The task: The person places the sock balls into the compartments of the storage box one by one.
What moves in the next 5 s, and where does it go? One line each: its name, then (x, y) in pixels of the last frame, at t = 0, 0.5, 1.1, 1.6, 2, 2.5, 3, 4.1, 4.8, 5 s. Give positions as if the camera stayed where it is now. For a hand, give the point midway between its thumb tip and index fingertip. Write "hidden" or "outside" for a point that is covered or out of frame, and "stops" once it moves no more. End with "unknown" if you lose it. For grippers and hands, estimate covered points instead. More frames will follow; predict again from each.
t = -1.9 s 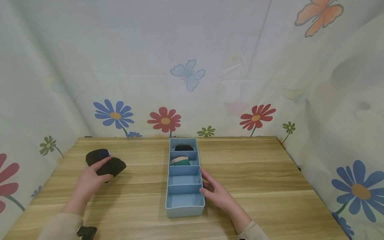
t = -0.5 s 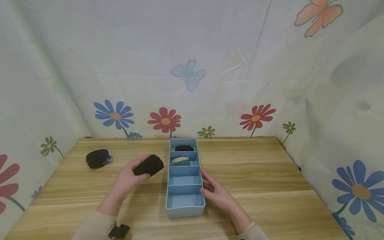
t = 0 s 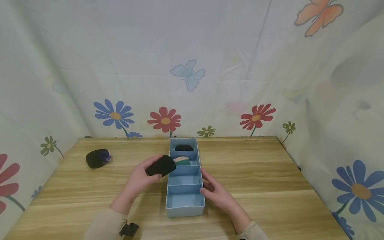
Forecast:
plain black sock ball: (161, 166) (174, 169) (183, 171) (185, 172) (185, 174) (185, 175) (183, 179) stops
left hand: (160, 164) (172, 166) (183, 168) (184, 169) (185, 171) (186, 171) (183, 169) (167, 158) (148, 152) (142, 151)

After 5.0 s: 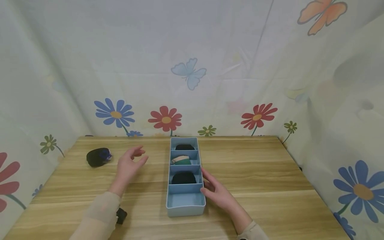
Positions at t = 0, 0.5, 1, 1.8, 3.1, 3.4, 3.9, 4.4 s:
black and blue sock ball: (98, 157) (98, 157) (98, 157) (98, 157) (101, 157) (101, 157) (104, 159) (111, 159)
left hand: (143, 150) (128, 147) (112, 142) (100, 144) (103, 154) (103, 154) (105, 155) (113, 156)

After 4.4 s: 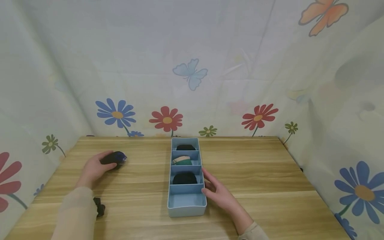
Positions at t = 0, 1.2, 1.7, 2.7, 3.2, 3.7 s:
black and blue sock ball: (113, 159) (151, 163) (166, 172) (184, 187) (187, 191) (188, 195)
left hand: (114, 156) (150, 159) (163, 167) (183, 183) (186, 187) (188, 190)

